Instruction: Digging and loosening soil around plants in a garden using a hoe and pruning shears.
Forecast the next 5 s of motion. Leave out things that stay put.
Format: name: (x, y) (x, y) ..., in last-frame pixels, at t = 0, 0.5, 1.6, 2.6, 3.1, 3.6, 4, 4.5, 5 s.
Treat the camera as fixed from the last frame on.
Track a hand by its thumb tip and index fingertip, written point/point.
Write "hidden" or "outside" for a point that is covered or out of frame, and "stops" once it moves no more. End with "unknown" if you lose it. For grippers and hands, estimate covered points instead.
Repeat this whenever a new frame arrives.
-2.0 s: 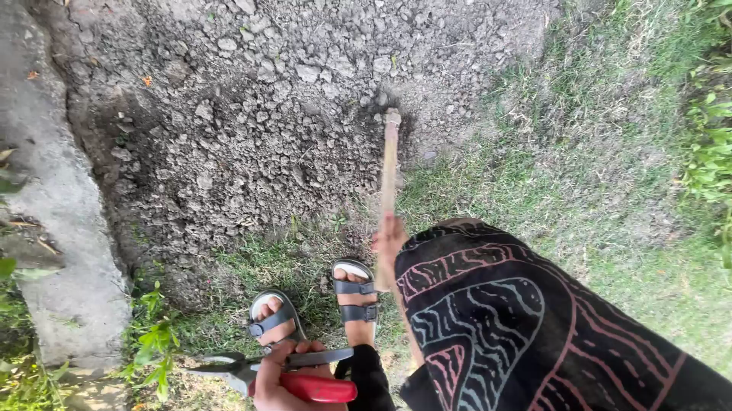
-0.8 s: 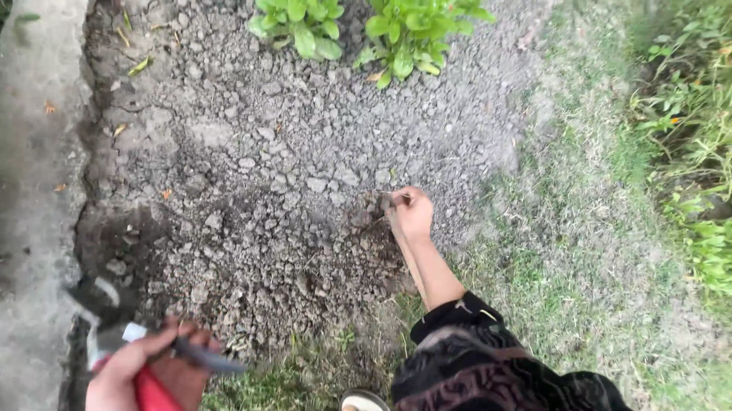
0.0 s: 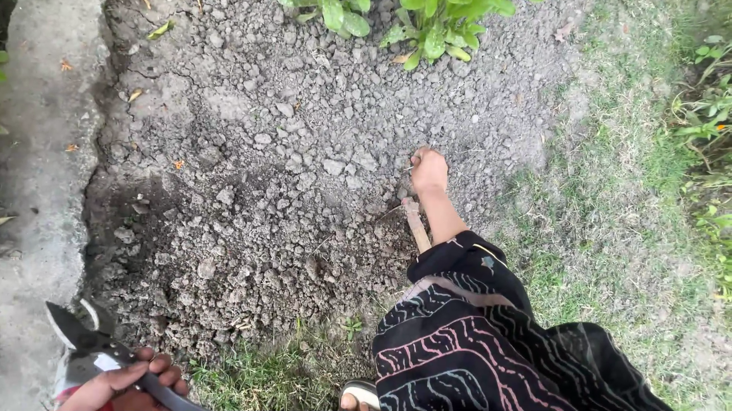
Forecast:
small hoe with wooden handle: (421, 236) (421, 236) (421, 236) (427, 262) (485, 227) (500, 258) (452, 271) (450, 237) (495, 196)
red-handled pruning shears: (105, 363) (114, 363) (81, 364) (134, 341) (168, 334) (167, 340) (178, 338) (172, 338) (160, 349)
left hand: (141, 367)/(144, 357) (149, 365)/(158, 357) (120, 360)/(128, 354) (195, 348)/(162, 323) (219, 340)/(194, 319) (216, 347)/(192, 326) (226, 350)/(205, 333) (221, 354)/(201, 334) (211, 361)/(189, 341)
right hand: (417, 161)/(418, 162) (411, 161)/(411, 153) (433, 128)/(440, 120) (428, 280)/(444, 275) (479, 256)/(483, 255) (488, 277)/(485, 284) (443, 275)/(443, 284) (442, 246)/(438, 248) (459, 212)/(463, 214)

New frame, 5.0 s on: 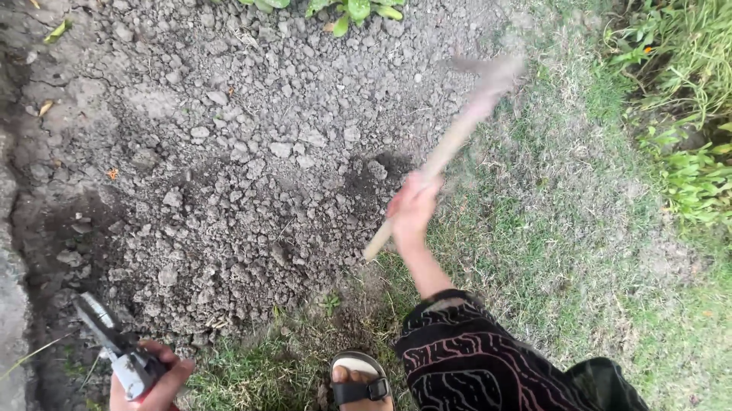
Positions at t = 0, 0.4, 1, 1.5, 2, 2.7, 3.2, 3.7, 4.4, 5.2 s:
small hoe with wooden handle: (444, 154) (453, 127) (425, 114) (375, 122) (336, 168) (321, 97) (296, 156) (247, 159) (276, 154) (360, 146)
red-handled pruning shears: (130, 368) (123, 373) (125, 373) (126, 382) (133, 383) (115, 405) (135, 405) (135, 406) outside (144, 398)
left hand: (188, 368)/(161, 354) (186, 375)/(158, 359) (194, 383)/(170, 368) (185, 382)/(156, 366) (191, 381)/(162, 373) (173, 402)/(143, 392) (188, 403)/(155, 389) (192, 406)/(164, 391) outside/(149, 402) (191, 400)/(169, 383)
right hand: (408, 175)/(413, 176) (419, 165)/(417, 171) (399, 164)/(396, 170) (363, 184)/(365, 193) (335, 203)/(337, 213) (310, 141)/(317, 147) (293, 177)/(294, 190) (236, 165)/(245, 176) (280, 176)/(282, 186) (359, 163)/(351, 175)

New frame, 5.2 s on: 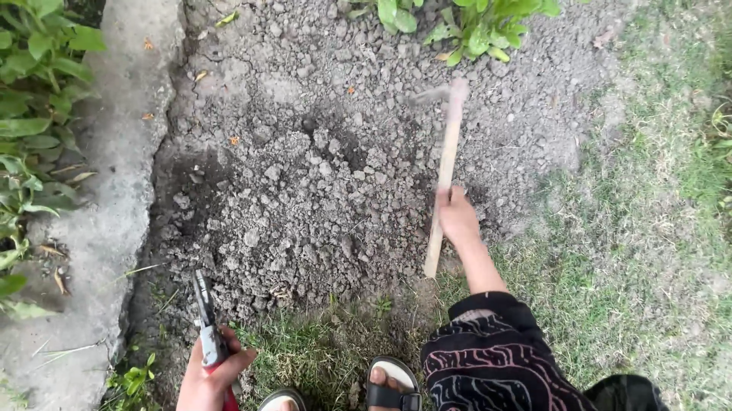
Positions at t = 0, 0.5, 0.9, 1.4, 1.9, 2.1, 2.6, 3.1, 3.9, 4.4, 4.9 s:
small hoe with wooden handle: (447, 169) (451, 178) (451, 178) (451, 178) (451, 178) (451, 178) (459, 184) (396, 86) (270, 166) (271, 30) (251, 100)
red-handled pruning shears: (212, 340) (193, 364) (198, 376) (196, 370) (202, 360) (213, 359) (225, 350) (226, 354) (204, 372) (193, 386) (178, 396)
left hand: (249, 355)/(232, 335) (235, 375)/(214, 359) (243, 388)/(216, 370) (239, 382)/(218, 366) (242, 368)/(221, 356) (250, 367)/(230, 359) (260, 361)/(240, 351) (263, 365)/(242, 355) (243, 382)/(222, 367) (236, 392)/(211, 380) (231, 409)/(205, 393)
right hand: (442, 184)/(431, 193) (356, 142)/(355, 140) (357, 132)/(357, 134) (348, 136)/(337, 133) (232, 200)/(219, 161) (393, 180)/(413, 158) (443, 212)/(466, 206) (383, 138)/(378, 136) (280, 188)/(285, 204) (271, 92)/(258, 110) (280, 151)/(274, 173)

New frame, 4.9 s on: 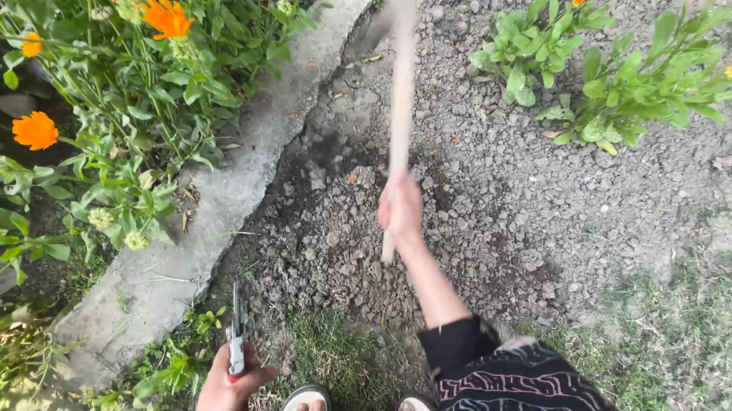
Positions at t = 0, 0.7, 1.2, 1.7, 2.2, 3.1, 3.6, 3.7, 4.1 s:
small hoe with wooden handle: (400, 126) (387, 175) (325, 244) (318, 254) (390, 251) (487, 105) (465, 129) (487, 92) (378, 180)
red-handled pruning shears: (236, 352) (230, 350) (240, 355) (232, 351) (238, 342) (248, 338) (238, 350) (235, 357) (228, 363)
left hand: (273, 383)/(256, 359) (265, 371)/(249, 356) (274, 377)/(257, 359) (266, 370)/(250, 347) (271, 360)/(255, 343) (279, 355)/(261, 339) (274, 382)/(259, 354) (273, 378)/(254, 359) (265, 380)/(244, 366)
right hand: (402, 172)/(389, 189) (381, 203)/(363, 222) (328, 257)/(313, 280) (321, 265)/(309, 289) (400, 263)/(390, 284) (472, 138)/(465, 144) (455, 187)/(443, 187) (465, 138)/(457, 149) (380, 213)/(372, 224)

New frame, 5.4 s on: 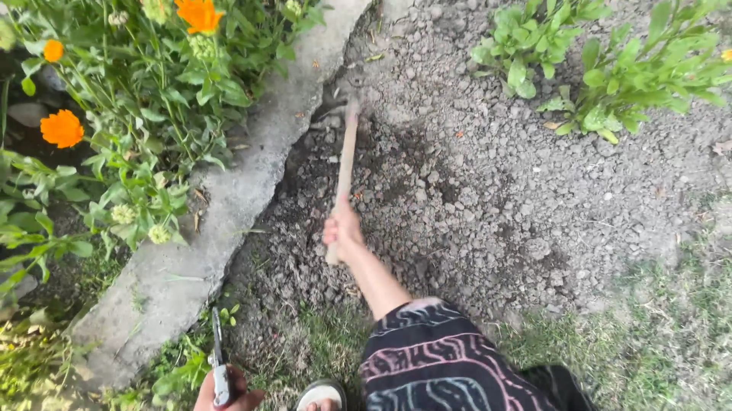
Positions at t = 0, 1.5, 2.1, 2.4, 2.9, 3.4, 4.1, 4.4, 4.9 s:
small hoe with wooden handle: (345, 177) (460, 143) (427, 164) (450, 133) (431, 114) (390, 126) (576, 190) (550, 304) (647, 258)
red-handled pruning shears: (221, 380) (274, 348) (282, 345) (289, 338) (284, 344) (278, 342) (390, 307) (424, 316) (398, 306)
left hand: (259, 395)/(237, 386) (301, 368)/(284, 356) (309, 380)/(303, 365) (318, 363)/(304, 346) (312, 367)/(294, 354) (306, 363)/(290, 348) (416, 326)/(398, 300) (444, 338)/(429, 308) (418, 330)/(404, 304)
right hand: (345, 194)/(333, 213) (447, 186)/(438, 187) (426, 203)/(426, 212) (436, 200)/(443, 203) (424, 169)/(430, 175) (406, 192)/(419, 195) (558, 277)/(561, 282) (546, 359)/(546, 373) (593, 303)/(587, 303)

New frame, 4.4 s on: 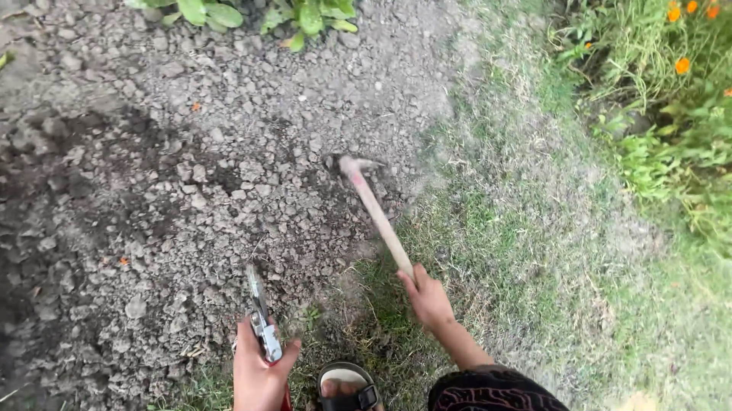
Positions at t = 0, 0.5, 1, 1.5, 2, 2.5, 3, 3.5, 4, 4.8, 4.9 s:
small hoe with wooden handle: (382, 223) (415, 143) (501, 112) (474, 177) (381, 205) (429, 101) (506, 90) (419, 147) (317, 169) (261, 178) (257, 156)
red-handled pruning shears: (267, 337) (243, 340) (222, 351) (222, 356) (221, 356) (209, 364) (186, 378) (178, 385) (191, 385) outside outside
left hand: (298, 341)/(269, 323) (277, 346)/(251, 332) (256, 357)/(231, 340) (256, 364)/(232, 351) (254, 365)/(231, 351) (244, 371)/(220, 358) (223, 380)/(197, 370) (216, 387)/(190, 382) (195, 378)/(191, 371) (159, 407)/(171, 408) outside
right hand: (402, 272)/(410, 279) (399, 212)/(399, 210) (450, 180)/(445, 186) (455, 232)/(449, 242) (378, 253)/(382, 263) (389, 165)/(387, 169) (454, 145)/(443, 152) (407, 205)/(400, 212) (326, 221)/(324, 226) (277, 233)/(283, 245) (277, 223)/(283, 232)

